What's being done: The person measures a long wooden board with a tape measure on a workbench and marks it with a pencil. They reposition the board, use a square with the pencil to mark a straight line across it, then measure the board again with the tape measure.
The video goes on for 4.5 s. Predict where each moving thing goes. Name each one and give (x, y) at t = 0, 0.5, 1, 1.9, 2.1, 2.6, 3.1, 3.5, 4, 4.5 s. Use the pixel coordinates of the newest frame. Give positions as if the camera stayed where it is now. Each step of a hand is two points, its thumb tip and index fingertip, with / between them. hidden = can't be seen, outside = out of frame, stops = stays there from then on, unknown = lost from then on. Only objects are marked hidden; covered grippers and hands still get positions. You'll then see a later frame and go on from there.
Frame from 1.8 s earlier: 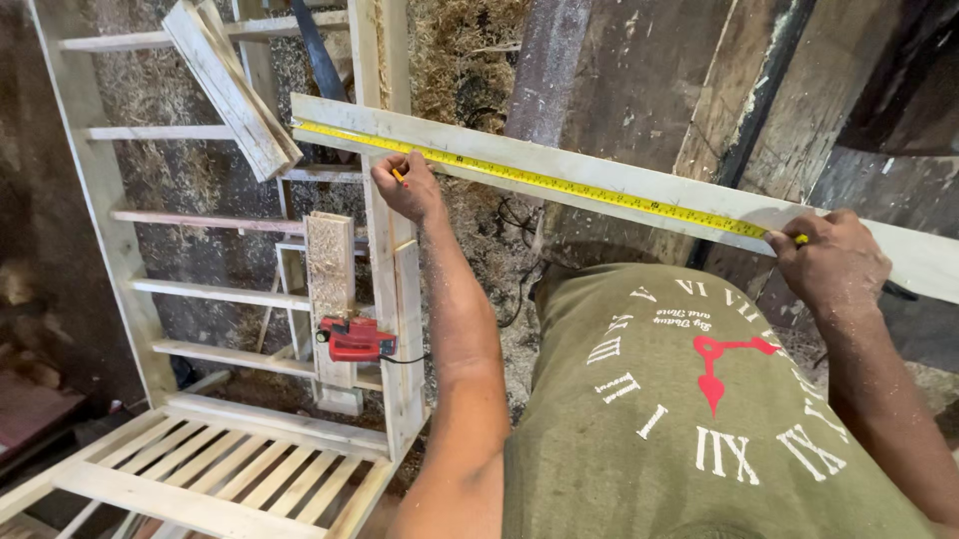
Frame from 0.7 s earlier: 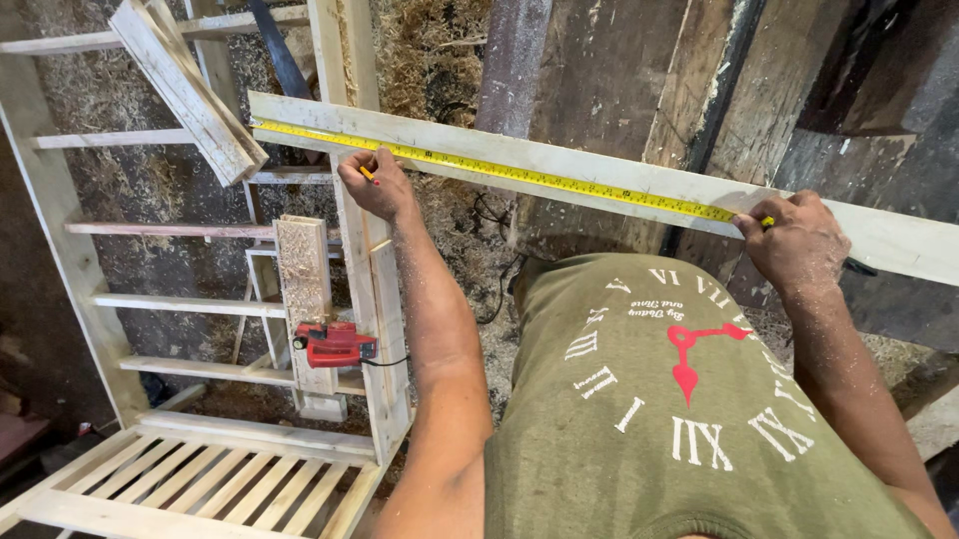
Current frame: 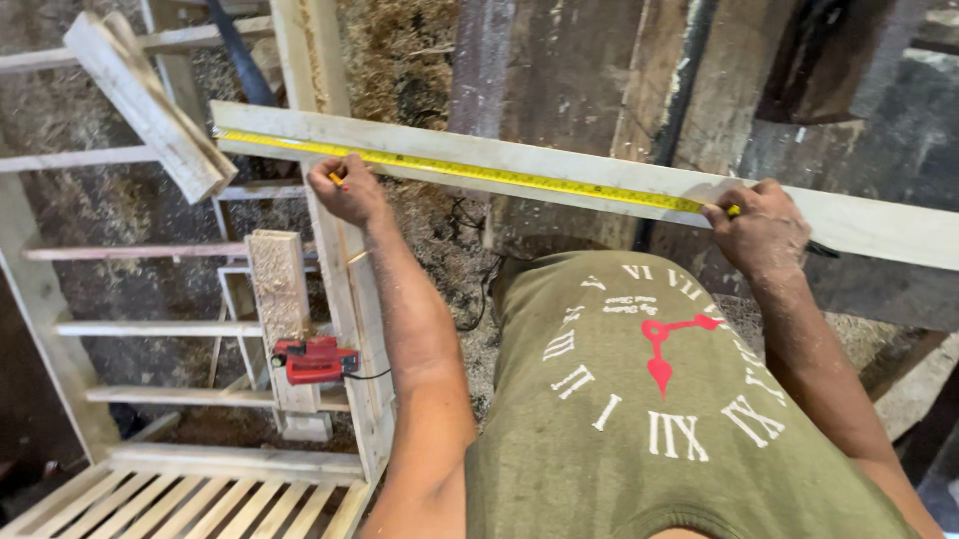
yellow tape measure: (482, 172) (476, 179) (566, 195) (619, 190) (622, 190) (619, 191) (617, 191) (622, 195) stops
left hand: (347, 151)/(335, 160) (336, 151)/(324, 156) (346, 150)/(325, 154) (350, 140)/(339, 141) (355, 142)/(339, 151) (352, 145)/(338, 155) stops
right hand: (705, 214)/(722, 209) (716, 227)/(732, 224) (905, 254)/(920, 247) (888, 226)/(913, 225) (886, 221)/(906, 220) (886, 224)/(909, 226) (887, 227)/(910, 226) (879, 227)/(900, 229) (867, 260)/(879, 260) (875, 238)/(895, 240)

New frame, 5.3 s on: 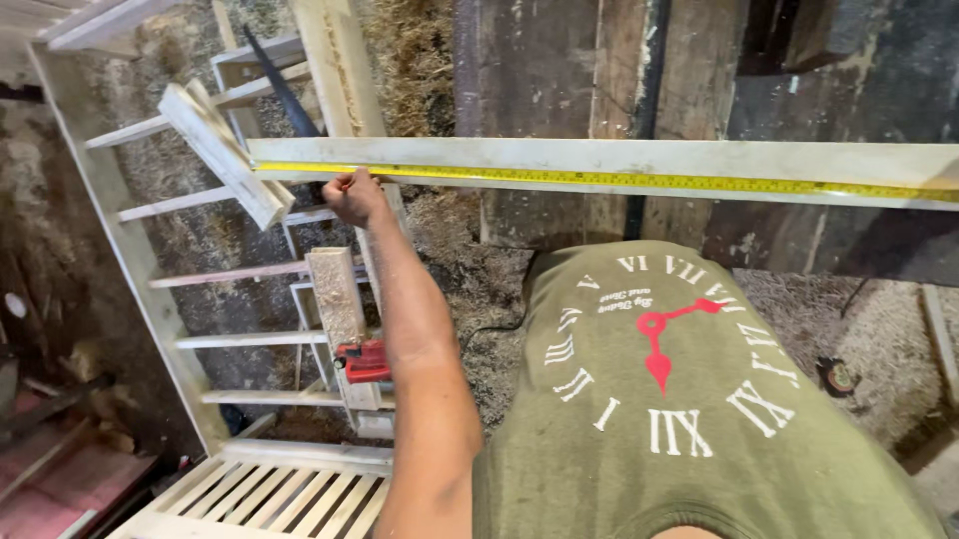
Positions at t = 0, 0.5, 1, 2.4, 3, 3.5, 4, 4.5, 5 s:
yellow tape measure: (622, 180) (623, 177) (624, 176) (613, 175) (620, 165) (585, 153) (546, 156) (521, 168) (546, 173)
yellow pencil: hidden hidden hidden (352, 190) (360, 182) (370, 168) (377, 175) (379, 185) (365, 188)
left hand: (355, 160)/(342, 169) (357, 159)/(346, 170) (358, 158)/(347, 169) (359, 159)/(345, 166) (370, 148)/(356, 158) (374, 137)/(358, 147) (385, 146)/(376, 155) (391, 158)/(376, 167) (379, 162)/(363, 170)

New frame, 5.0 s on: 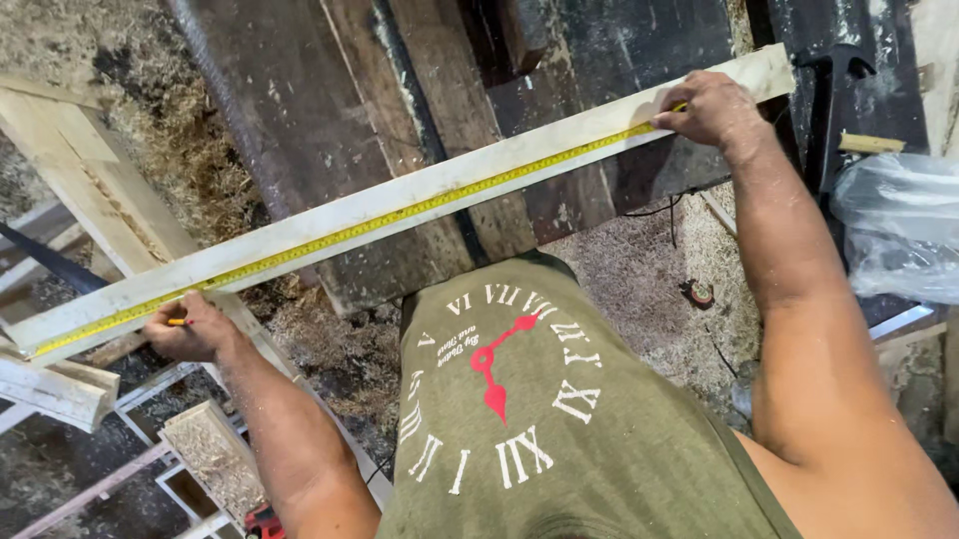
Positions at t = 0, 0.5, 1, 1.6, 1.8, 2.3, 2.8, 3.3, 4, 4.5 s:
yellow tape measure: (367, 226) (367, 225) (362, 226) (395, 195) (396, 189) (379, 176) (385, 176) (337, 227) (341, 214) (562, 195)
yellow pencil: (178, 322) (195, 324) (223, 316) (319, 311) (327, 300) (331, 285) (334, 288) (339, 326) (273, 366) (369, 234)
left hand: (183, 287)/(167, 304) (186, 283)/(166, 304) (212, 281)/(194, 295) (286, 285)/(290, 286) (299, 276)/(305, 270) (303, 267)/(297, 264) (311, 273)/(315, 267) (309, 311)/(319, 298) (250, 312)/(244, 299) (374, 218)/(365, 206)
right hand: (656, 127)/(665, 110) (641, 127)/(651, 116) (638, 128)/(645, 113) (642, 109)/(651, 88) (647, 98)/(660, 83) (641, 85)/(656, 70) (654, 98)/(663, 81) (595, 156)/(597, 145) (524, 204)/(527, 194) (579, 201)/(585, 195)

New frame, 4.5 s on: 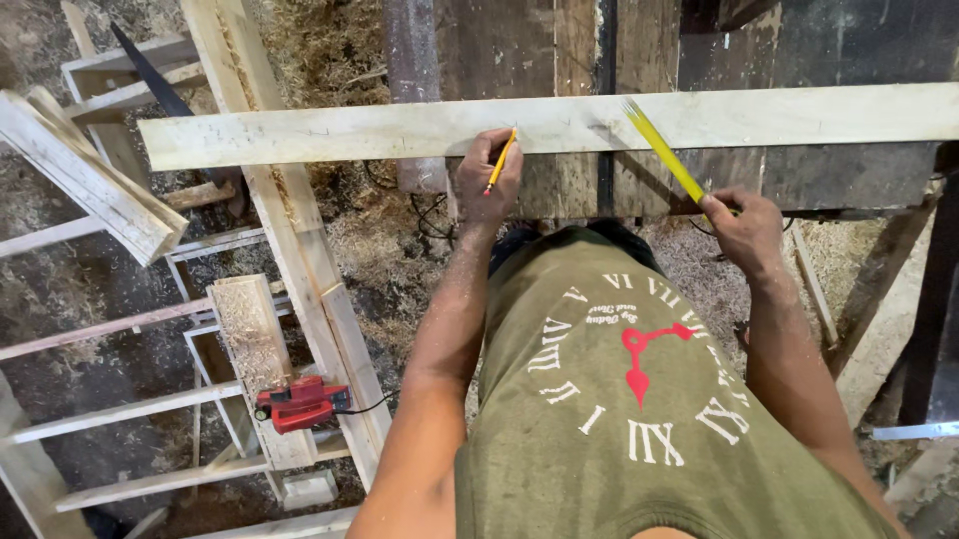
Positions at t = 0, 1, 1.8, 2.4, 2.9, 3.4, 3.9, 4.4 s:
yellow tape measure: (694, 189) (842, 31) outside stops
yellow pencil: (501, 160) (524, 231) (576, 190) (699, 205) (573, 197) (440, 276) (457, 250) (540, 231)
metal try square with black handle: (917, 431) (917, 431) (907, 467) (934, 271) (574, 136) (397, 171) (446, 145) (553, 140)
left hand: (514, 145)/(508, 131) (550, 198)/(546, 191) (604, 172)/(608, 163) (738, 209)/(734, 184) (603, 177)/(576, 151) (448, 241)/(444, 230) (480, 222)/(455, 218) (567, 221)/(540, 200)
right hand: (708, 201)/(713, 197) (818, 17)/outside (879, 456)/(902, 473) (875, 272)/(871, 268) (606, 218)/(599, 196) (639, 154)/(643, 95) (652, 129)/(678, 55) (605, 109)/(600, 78)

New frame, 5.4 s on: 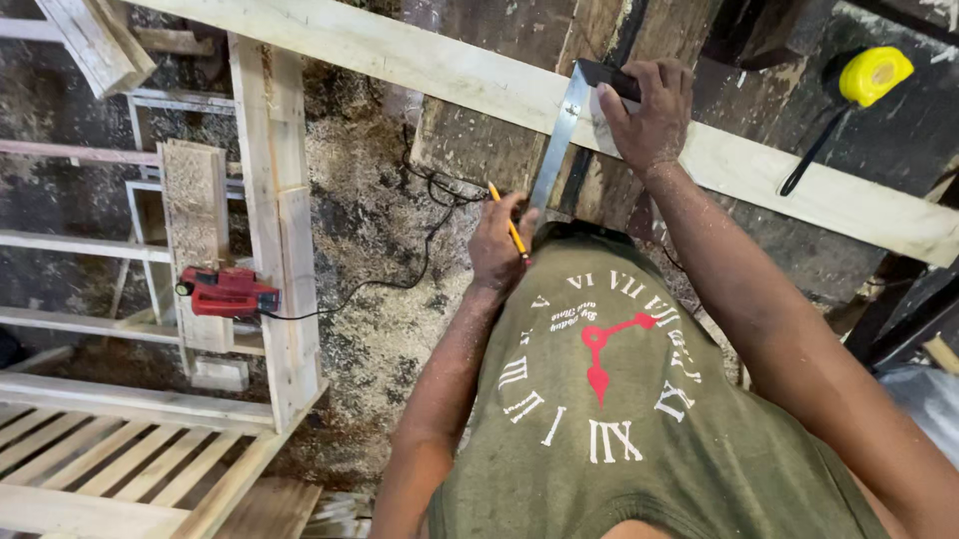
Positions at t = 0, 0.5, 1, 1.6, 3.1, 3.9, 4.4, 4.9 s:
yellow pencil: (509, 223) (493, 193) (535, 141) (545, 129) (529, 177) (588, 230) (663, 260) (707, 284)
metal try square with black handle: (565, 127) (560, 139) (564, 133) (573, 107) (565, 132) (619, 154) (721, 194) (779, 201)
left hand: (534, 214)/(517, 196) (501, 170)/(499, 147) (553, 118)/(553, 106) (560, 106)/(559, 95) (557, 169)/(545, 142) (606, 229)/(594, 204) (680, 264)/(679, 237) (721, 293)/(725, 263)
right hand: (608, 92)/(630, 72) (609, 94)/(630, 72) (584, 114)/(629, 74) (583, 110)/(629, 77) (598, 111)/(632, 77) (856, 126)/(917, 94) (774, 177)/(812, 130) (842, 161)/(856, 137)

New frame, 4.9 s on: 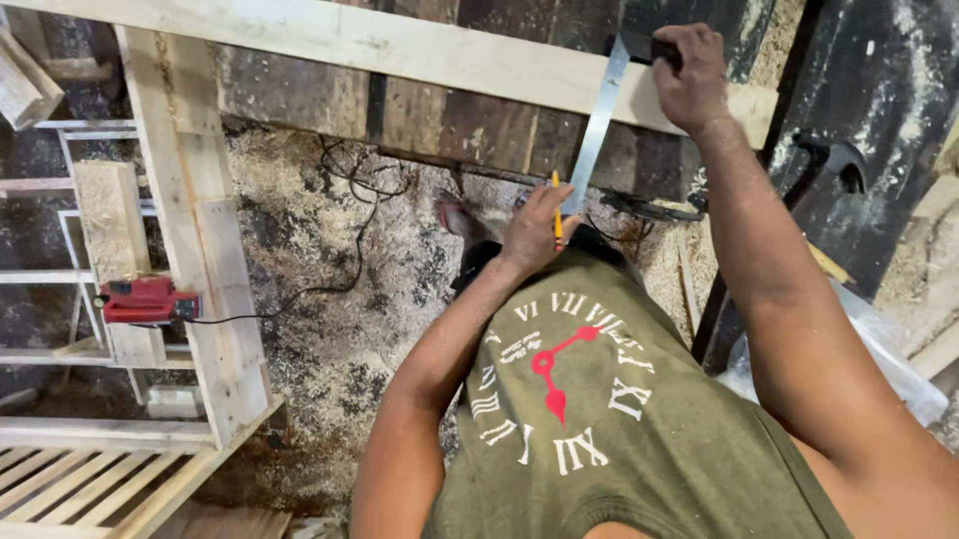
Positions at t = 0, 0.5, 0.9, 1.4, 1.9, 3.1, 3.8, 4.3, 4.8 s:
long pale wooden board: (348, 37) (348, 37) (348, 37) (348, 37) (348, 37) (348, 37) (380, 25) (474, 49) (422, 34)
yellow pencil: (556, 210) (508, 203) (526, 188) (559, 150) (565, 137) (417, 180) (162, 218) (227, 126) (271, 111)
metal try square with black handle: (602, 108) (587, 125) (585, 127) (586, 125) (587, 130) (496, 40) (109, 126) (228, 33) (286, 30)
left hand: (574, 219)/(566, 184) (527, 191)/(519, 172) (535, 173)/(528, 147) (572, 134)/(572, 112) (585, 106)/(589, 96) (452, 176)/(424, 158) (181, 195)/(160, 197) (257, 116)/(233, 104) (309, 109)/(273, 87)
right hand: (654, 56)/(655, 26) (604, 103)/(644, 33) (602, 105)/(643, 34) (603, 109)/(641, 43) (603, 112)/(639, 47) (528, 21)/outside (372, 65)/outside (502, 88)/(510, 16) (310, 2)/outside

